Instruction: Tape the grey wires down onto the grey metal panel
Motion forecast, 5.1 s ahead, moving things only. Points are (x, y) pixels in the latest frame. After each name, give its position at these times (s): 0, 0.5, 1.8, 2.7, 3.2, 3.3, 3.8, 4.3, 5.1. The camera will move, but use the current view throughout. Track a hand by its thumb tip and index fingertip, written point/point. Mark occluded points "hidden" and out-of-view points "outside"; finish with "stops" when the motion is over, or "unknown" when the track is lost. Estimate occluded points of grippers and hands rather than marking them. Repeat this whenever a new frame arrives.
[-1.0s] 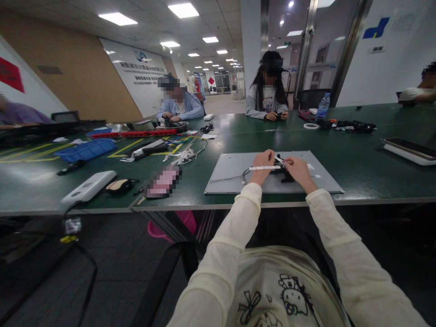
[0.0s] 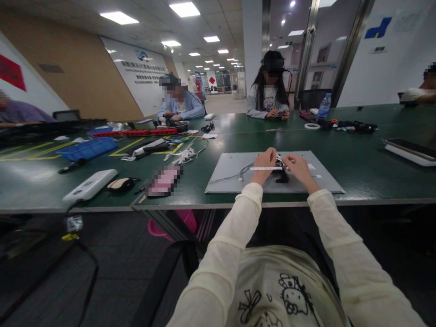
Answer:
white tape strip: (266, 168) (268, 177) (266, 177) (266, 167) (265, 161) (265, 161) (265, 162) (266, 165) (246, 166)
left hand: (274, 153)/(276, 154) (277, 164)/(275, 165) (269, 168)/(272, 164) unknown
right hand: (282, 158)/(283, 164) (288, 162)/(289, 169) (297, 168)/(292, 161) (291, 171)/(287, 165) (291, 172)/(287, 165) (292, 172)/(288, 168) (288, 168)/(283, 158) (282, 170)/(280, 171) (256, 166)/(256, 168)

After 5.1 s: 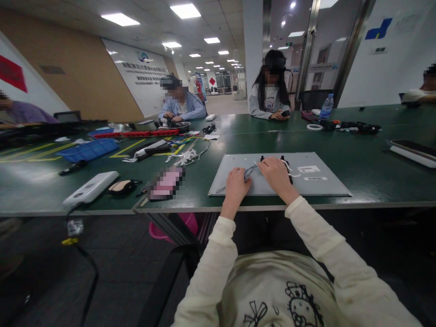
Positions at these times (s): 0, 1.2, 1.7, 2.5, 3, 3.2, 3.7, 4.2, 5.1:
left hand: (248, 179)/(247, 171) (249, 179)/(251, 171) (247, 178)/(248, 170) (243, 171)/(231, 157) (245, 176)/(239, 164) (248, 180)/(244, 169) (249, 180)/(247, 171) (249, 180)/(248, 173) (248, 179)/(246, 169)
right hand: (262, 168)/(261, 169) (255, 179)/(251, 178) (252, 191)/(249, 179) (263, 196)/(257, 189) (263, 210)/(256, 199) (263, 210)/(256, 199) (263, 211)/(256, 199) (264, 211)/(256, 199) (274, 195)/(270, 178)

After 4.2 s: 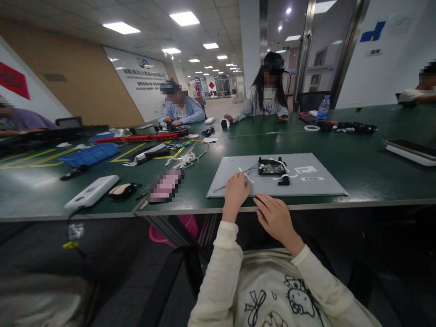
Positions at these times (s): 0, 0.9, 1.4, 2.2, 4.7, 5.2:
grey metal panel: (275, 175) (275, 175) (287, 170) (342, 163) (352, 161) (352, 161)
black bracket with circuit board and grey wires: (272, 169) (272, 169) (281, 162) (329, 154) (335, 150) (328, 140)
white tape strip: (246, 175) (246, 175) (257, 166) (306, 147) (334, 161) (334, 161)
right hand: (261, 211)/(253, 200) (271, 196)/(267, 179) (277, 184)/(279, 171) (307, 159)/(321, 157) (343, 149)/(349, 139) (339, 141)/(341, 136)

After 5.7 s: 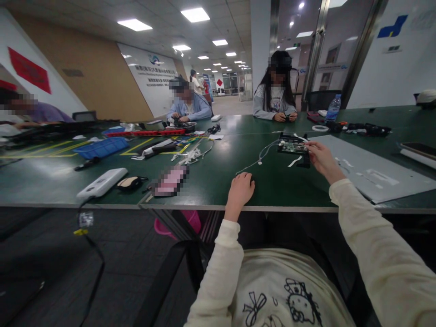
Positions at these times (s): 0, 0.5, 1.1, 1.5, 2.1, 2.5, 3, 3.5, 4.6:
black bracket with circuit board and grey wires: (294, 148) (266, 166) stops
curved white tape strip: (300, 138) (275, 157) (276, 163) stops
left hand: (253, 181)/(253, 176) (245, 176)/(243, 171) (250, 180)/(249, 176) (251, 181)/(251, 176) stops
right hand: (305, 147)/(307, 145) (277, 165)/(273, 159) (291, 164)/(293, 159) (289, 164)/(292, 163) (301, 160)/(295, 159) (296, 162)/(293, 162) (289, 167)/(290, 164) (301, 152)/(300, 153) (296, 161)/(295, 160)

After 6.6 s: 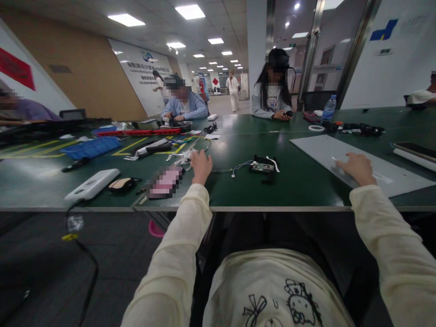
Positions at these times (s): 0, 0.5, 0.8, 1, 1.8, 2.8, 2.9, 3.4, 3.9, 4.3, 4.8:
white tape strip: (337, 162) (333, 152) (304, 149) (275, 154) hidden hidden hidden hidden hidden hidden hidden
left hand: (209, 157)/(204, 151) (214, 157)/(212, 152) (238, 153)/(240, 149) (263, 153)/(265, 152) unknown
right hand: (337, 161)/(345, 157) (335, 155)/(335, 157) (307, 152)/(304, 153) (282, 159)/(280, 161) (276, 164)/(279, 161) (283, 165)/(282, 163) (281, 165)/(281, 162) (279, 163)/(279, 163) (277, 159)/(275, 161) (274, 165)/(271, 164) (276, 163)/(273, 163)

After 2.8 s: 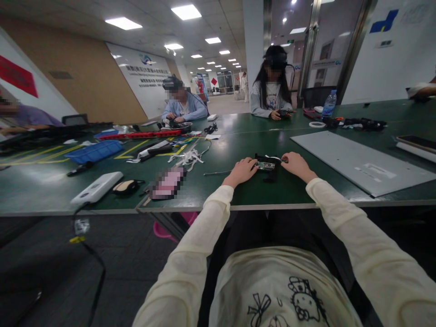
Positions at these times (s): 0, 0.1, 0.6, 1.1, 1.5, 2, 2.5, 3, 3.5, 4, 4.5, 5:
grey metal panel: (359, 161) (359, 161) (359, 161) (359, 161) (359, 161) (359, 161) (359, 161) (359, 161) (348, 157) (307, 160) (270, 165) (270, 168)
black bracket with circuit board and grey wires: (266, 165) (265, 165) (266, 165) (267, 166) (266, 165) (267, 166) (261, 164) (261, 168) (261, 167) (248, 149) (253, 156) (269, 161)
curved white tape strip: (275, 158) (275, 158) (274, 158) (267, 158) (267, 161) (269, 161) (259, 161) (185, 145) hidden hidden hidden hidden
left hand: (258, 167)/(258, 161) (258, 167)/(258, 161) (258, 167)/(258, 161) (260, 162)/(257, 149) (260, 165)/(258, 166) (263, 169)/(260, 168) (248, 163)/(250, 161) (196, 150)/(196, 144) (254, 165)/(258, 145) (244, 152)/(242, 129) (249, 161)/(246, 136) (267, 168)/(263, 147)
right hand: (283, 163)/(282, 160) (281, 163)/(281, 160) (279, 161)/(279, 161) (277, 157)/(275, 159) (273, 163)/(271, 162) (275, 161)/(273, 161) (271, 164)/(267, 164) (298, 149)/(301, 145) (306, 154)/(312, 149) (280, 170)/(280, 157) (266, 187)/(257, 176) (301, 161)/(298, 157)

